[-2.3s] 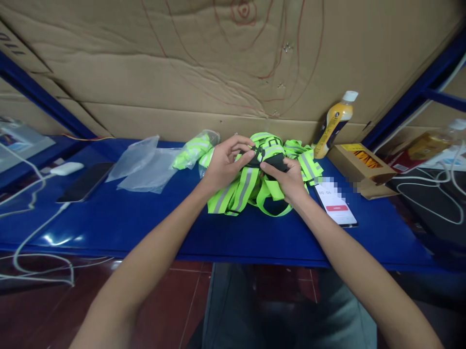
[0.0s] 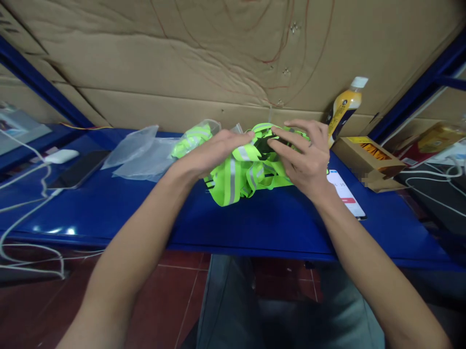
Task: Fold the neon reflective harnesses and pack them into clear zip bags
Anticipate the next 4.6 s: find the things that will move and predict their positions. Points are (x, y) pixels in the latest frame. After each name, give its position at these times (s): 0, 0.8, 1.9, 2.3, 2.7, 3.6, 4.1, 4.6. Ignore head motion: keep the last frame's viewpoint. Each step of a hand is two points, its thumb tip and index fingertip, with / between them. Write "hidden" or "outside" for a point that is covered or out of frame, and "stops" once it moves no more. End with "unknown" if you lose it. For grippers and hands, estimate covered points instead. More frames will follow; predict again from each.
neon green reflective harness: (248, 170) (253, 164) (249, 173) (253, 169) (260, 167) (270, 104) (281, 116) (256, 90)
left hand: (260, 131)/(258, 155) (251, 126)/(249, 154) (249, 132)/(249, 150) (256, 161)/(252, 151) (260, 161)/(258, 147) (237, 127)/(227, 119) (271, 157)/(265, 133) (265, 146)/(259, 113)
right hand: (272, 149)/(263, 144) (278, 149)/(253, 137) (264, 163)/(244, 153) (270, 158)/(249, 144) (258, 164)/(258, 159) (290, 124)/(290, 125) (298, 118)/(285, 118) (300, 117)/(290, 119)

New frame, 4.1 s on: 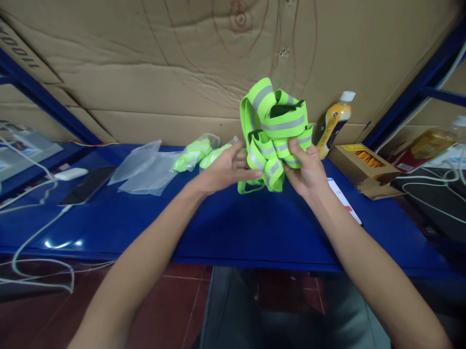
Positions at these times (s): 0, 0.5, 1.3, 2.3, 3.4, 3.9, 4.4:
neon green reflective harness: (274, 134) (249, 113) (265, 124) (251, 185) (233, 112) (251, 153) (247, 158)
left hand: (265, 173)/(260, 148) (258, 163)/(254, 131) unknown
right hand: (289, 137)/(279, 134) (290, 137)/(283, 135) (312, 128)/(315, 129) (265, 161)/(260, 152) (259, 119)/(269, 78) (248, 75)/(252, 82) (238, 86)/(243, 100)

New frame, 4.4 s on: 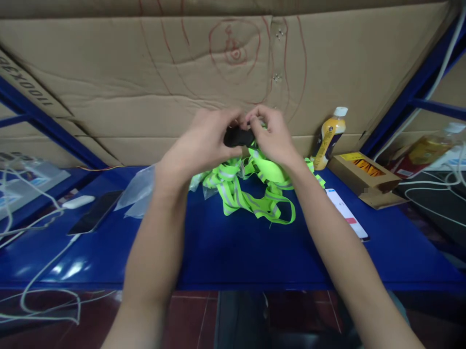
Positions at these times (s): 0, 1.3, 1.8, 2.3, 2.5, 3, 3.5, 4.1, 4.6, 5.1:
neon green reflective harness: (249, 179) hidden hidden (242, 188) (246, 184) (246, 187) (246, 188) (245, 189) (246, 185) (251, 190)

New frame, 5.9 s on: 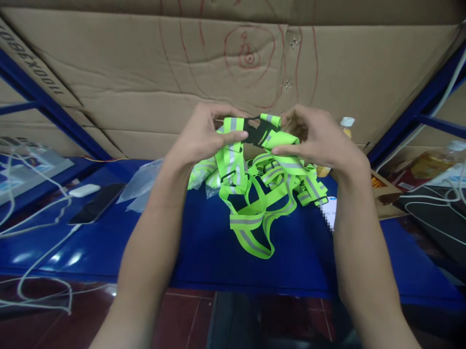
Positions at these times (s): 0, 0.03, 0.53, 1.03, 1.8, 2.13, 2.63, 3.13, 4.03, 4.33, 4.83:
neon green reflective harness: (255, 179) (255, 179) (251, 175) (252, 183) (253, 173) (249, 156) (257, 168) (260, 167) (247, 148) (258, 150) (263, 151)
left hand: (255, 140)/(251, 125) (255, 139)/(250, 124) (256, 137)/(247, 123) (251, 156)/(248, 145) (254, 105)/(251, 137) (251, 127)/(240, 135) (265, 118)/(251, 136) (250, 107)/(249, 130) (248, 141)/(245, 106) (260, 145)/(265, 107) (261, 114)/(256, 96)
right hand: (269, 153)/(280, 133) (269, 154)/(281, 135) (281, 158)/(284, 146) (276, 163)/(287, 139) (266, 142)/(274, 145) (248, 157)/(236, 126) (239, 157)/(248, 146) (250, 150)/(254, 139) (255, 145)/(254, 100) (254, 150)/(256, 120) (258, 142)/(258, 127)

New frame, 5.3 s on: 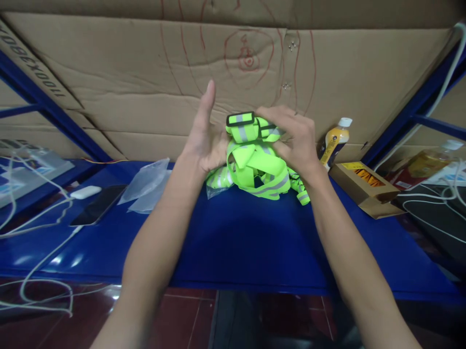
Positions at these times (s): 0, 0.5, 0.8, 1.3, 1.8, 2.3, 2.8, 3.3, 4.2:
neon green reflective harness: (255, 153) (261, 150) (272, 149) (256, 168) (258, 184) (266, 191) (265, 193) (263, 195) (271, 195)
left hand: (227, 87)/(255, 123) (273, 166)/(274, 130) (281, 165)/(277, 130) (251, 140)/(261, 160) (268, 192)/(259, 168) (268, 179)/(266, 176) (265, 179)/(267, 185) (259, 184)/(261, 190) (279, 197)/(275, 180)
right hand: (262, 137)/(249, 117) (261, 161)/(255, 131) (268, 156)/(270, 142) (265, 169)/(254, 156) (266, 181)/(265, 171) (263, 189)/(264, 181) (262, 189)/(268, 174) (269, 180)/(271, 200) (275, 181)/(271, 182)

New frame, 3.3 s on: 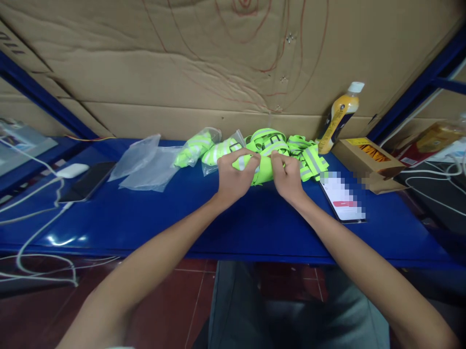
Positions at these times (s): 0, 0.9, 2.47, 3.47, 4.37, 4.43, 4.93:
neon green reflective harness: (261, 168) (269, 168) (266, 170) (276, 163) (287, 158) (285, 158) (274, 168)
clear zip bag: (135, 157) (135, 157) (135, 157) (147, 111) (226, 181) (224, 184) (233, 184)
left hand: (257, 155)/(259, 162) (278, 169)/(274, 152) (244, 141)/(258, 141) (143, 101)/(133, 107) (256, 182)/(256, 171) (256, 180)/(253, 173) (260, 174)/(253, 169)
right hand: (268, 150)/(269, 173) (274, 152)/(270, 155) (259, 160)/(267, 154) (273, 151)/(280, 147) (284, 142)/(289, 143) (284, 143)/(289, 143) (268, 157)/(276, 151)

